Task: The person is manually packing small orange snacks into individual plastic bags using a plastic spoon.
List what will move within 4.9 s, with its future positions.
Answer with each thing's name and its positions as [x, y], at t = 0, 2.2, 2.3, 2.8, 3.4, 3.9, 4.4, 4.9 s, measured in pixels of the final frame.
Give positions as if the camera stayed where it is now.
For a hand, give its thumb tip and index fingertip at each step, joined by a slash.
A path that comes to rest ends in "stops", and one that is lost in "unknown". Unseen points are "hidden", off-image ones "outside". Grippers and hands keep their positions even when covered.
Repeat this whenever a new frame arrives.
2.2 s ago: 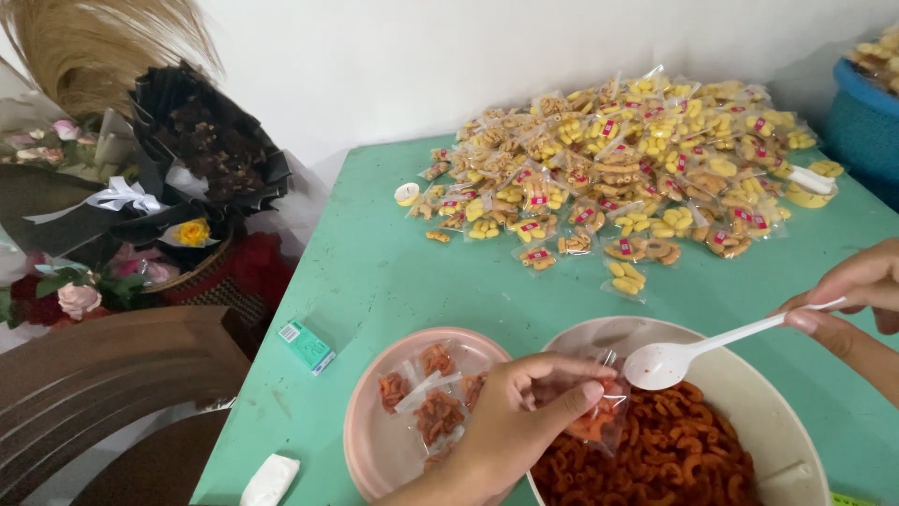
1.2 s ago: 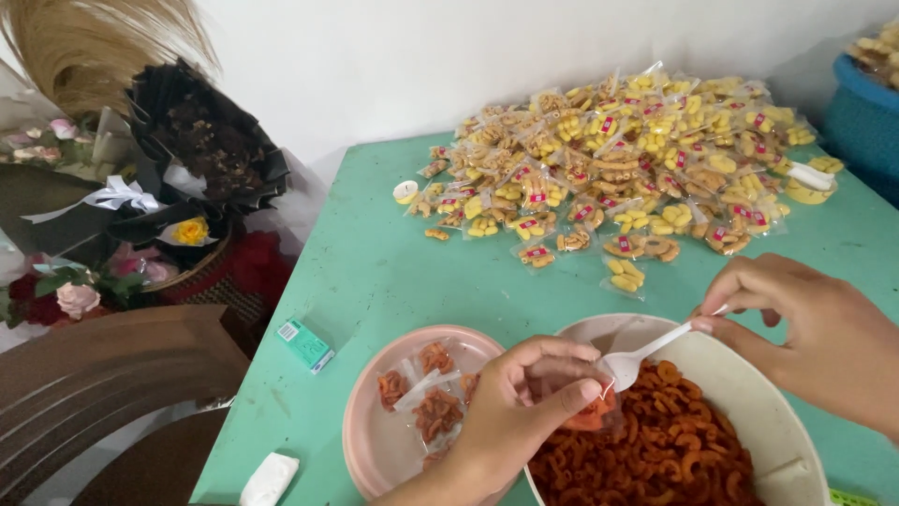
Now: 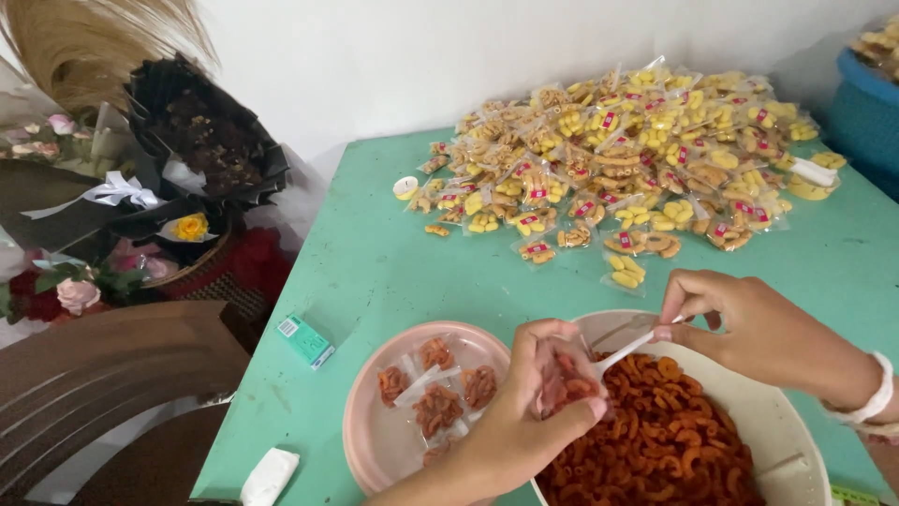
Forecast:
white plastic spoon: [621, 353] [710, 289] [712, 292] [757, 252] [669, 430] [686, 464] outside outside
small clear bag of orange snacks: [572, 385] [608, 381] [608, 382] [606, 389] [604, 404] [631, 467] [646, 494] outside
left hand: [598, 397]/[578, 336] [615, 404]/[600, 319] [615, 406]/[600, 320] [604, 400]/[600, 324] [612, 416]/[619, 364] [646, 438]/[659, 441] [643, 458]/[653, 432] [656, 491]/[643, 436]
right hand: [652, 331]/[666, 335] [838, 255]/[809, 253] [833, 257]/[809, 256] [838, 272]/[816, 266] [698, 378]/[711, 382] [649, 441]/[639, 390] [665, 457]/[666, 457] [665, 472]/[682, 472]

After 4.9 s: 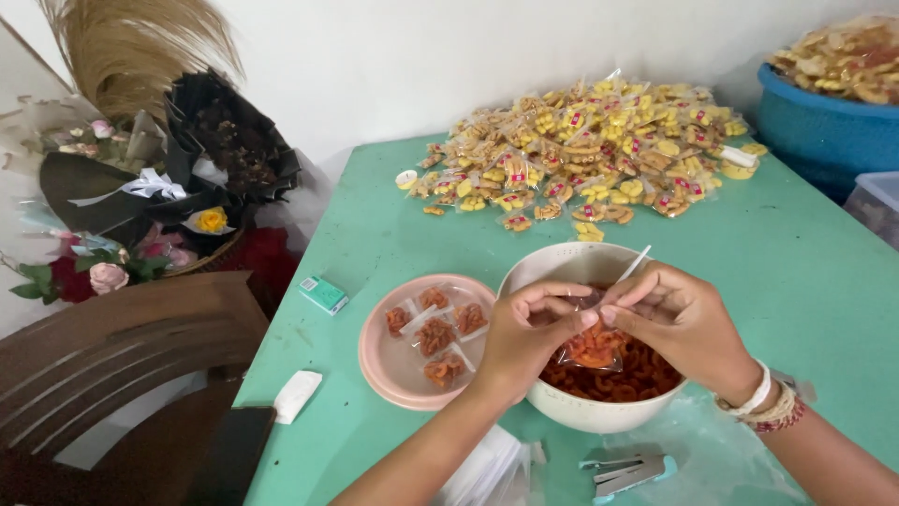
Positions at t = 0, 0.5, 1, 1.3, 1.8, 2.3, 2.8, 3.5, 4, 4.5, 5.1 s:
small clear bag of orange snacks: [594, 342] [599, 338] [596, 337] [598, 334] [598, 333] [597, 330] [609, 336] [614, 358] [601, 336] [581, 324] [561, 322]
left hand: [597, 314]/[592, 293] [585, 303]/[587, 290] [578, 304]/[591, 297] [575, 309]/[594, 283] [591, 307]/[598, 294] [588, 304]/[590, 268] [577, 307]/[595, 292] [582, 331]/[601, 334] [589, 319]/[604, 295] [604, 319]/[580, 268] [597, 323]/[561, 279]
right hand: [607, 314]/[617, 313] [614, 301]/[609, 293] [624, 307]/[606, 298] [624, 312]/[609, 291] [625, 315]/[609, 307] [621, 309]/[606, 298] [633, 302]/[618, 292] [642, 324]/[621, 327] [635, 328]/[618, 289] [626, 330]/[620, 339] [608, 349]/[604, 354]

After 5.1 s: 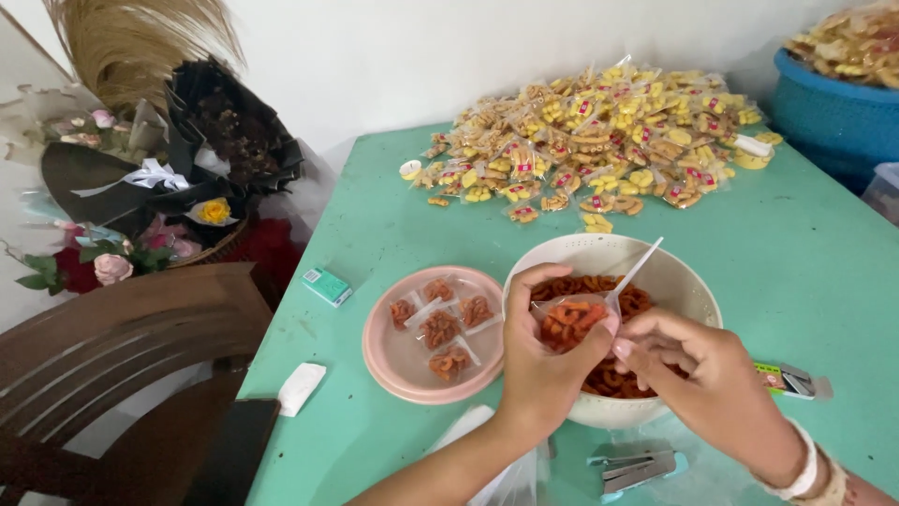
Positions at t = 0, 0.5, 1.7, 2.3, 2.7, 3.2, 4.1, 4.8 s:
small clear bag of orange snacks: [572, 322] [560, 305] [599, 336] [620, 311] [619, 298] [624, 304] [520, 277] [410, 326]
light blue metal stapler: [639, 471] [616, 475] [671, 346] [695, 315] [679, 322] [667, 335] [670, 433] hidden
left hand: [611, 324]/[573, 278] [592, 308]/[554, 255] [623, 341]/[571, 245] [629, 341]/[611, 255] [624, 330]/[613, 276] [622, 336]/[610, 280] [532, 311]/[506, 259] [395, 318]/[389, 284]
right hand: [621, 350]/[616, 355] [621, 488]/[626, 477] [637, 352]/[635, 328] [669, 315]/[663, 316] [668, 323]/[648, 335] [657, 338]/[615, 313] [633, 432]/[621, 444] [550, 482]/[544, 449]

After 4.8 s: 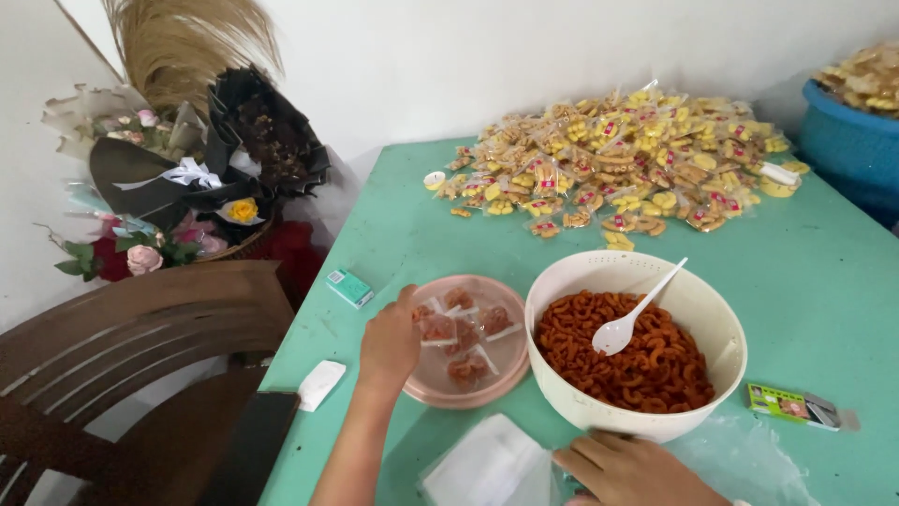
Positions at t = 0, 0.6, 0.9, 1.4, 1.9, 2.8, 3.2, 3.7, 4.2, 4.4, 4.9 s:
white plastic spoon: [639, 308] [639, 308] [639, 308] [639, 308] [639, 308] [655, 254] [643, 262] [618, 281] [643, 246] [680, 208] [674, 209]
small clear plastic bag: hidden hidden hidden [588, 339] [603, 317] [598, 323] [614, 322] [605, 309] [599, 297] [592, 299] [585, 300]
left hand: [417, 322]/[413, 289] [409, 321]/[415, 302] [421, 318]/[423, 299] [541, 313]/[593, 296] [609, 306]/[617, 303] [611, 315]/[620, 304] [618, 322]/[624, 321] [614, 315]/[617, 309] [604, 312]/[612, 302] [600, 307]/[610, 306] [598, 303]/[609, 296]
right hand: [565, 496]/[559, 462] [470, 497]/[470, 490] [480, 497]/[490, 489] [582, 321]/[580, 322] [690, 237]/[673, 190] [672, 222]/[669, 236] [645, 231]/[649, 238] [632, 250]/[630, 246] [669, 207]/[682, 202] [736, 163]/[747, 170] [745, 157]/[769, 167]

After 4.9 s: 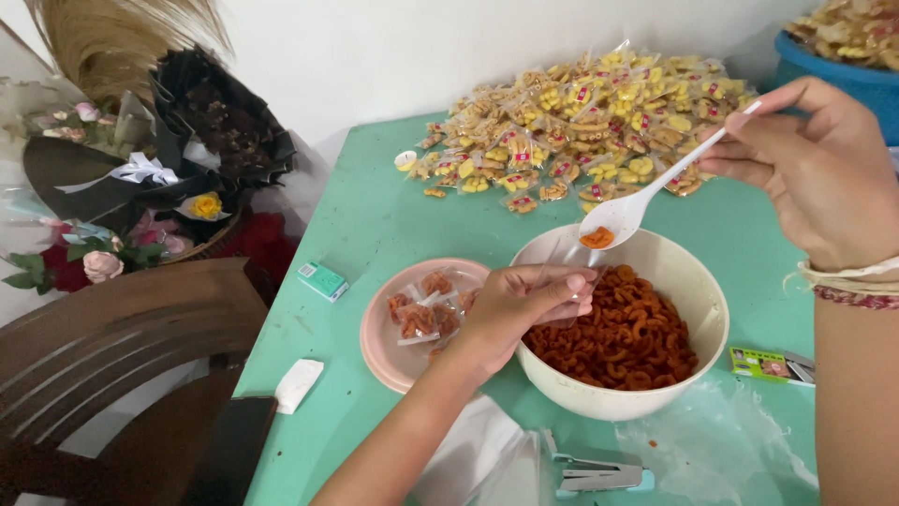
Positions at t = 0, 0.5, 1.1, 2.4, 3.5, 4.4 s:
white plastic spoon: [664, 179] [646, 190] [665, 184] [592, 256] [589, 278] [595, 258]
right hand: [728, 114]/[753, 123] [703, 139]/[725, 130] [735, 129]/[764, 109] [600, 224]/[602, 223] [598, 235]/[603, 235] [603, 221]/[616, 219]

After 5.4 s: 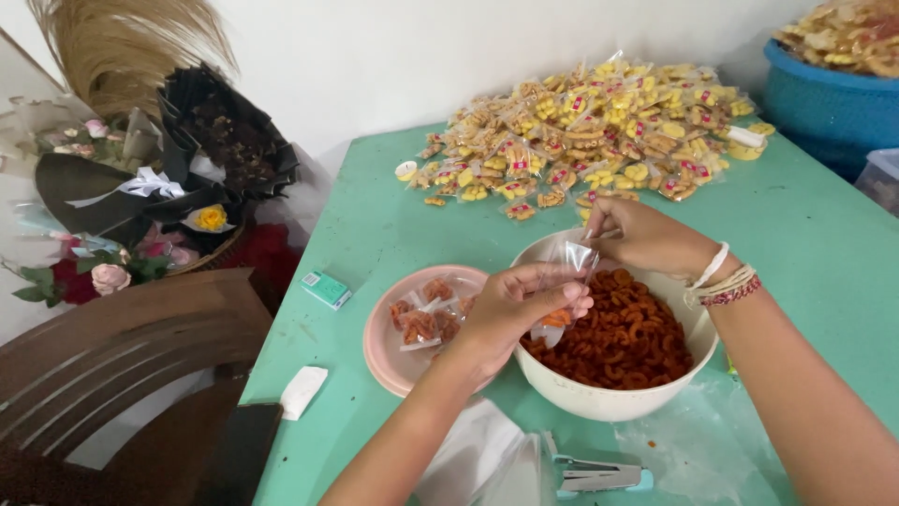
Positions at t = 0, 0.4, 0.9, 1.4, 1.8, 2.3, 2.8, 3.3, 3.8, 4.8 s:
white plastic spoon: [573, 274] [576, 271] [579, 266] [589, 249] [628, 195] [645, 180] [674, 152] [587, 252] [585, 256] [600, 270]
right hand: [582, 242]/[589, 240] [588, 243]/[595, 241] [594, 235]/[594, 229] [611, 214]/[624, 210] [677, 162]/[691, 163] [716, 136]/[738, 134] [754, 101]/[785, 91] [597, 223]/[599, 222] [597, 243]/[596, 239] [614, 232]/[619, 226]

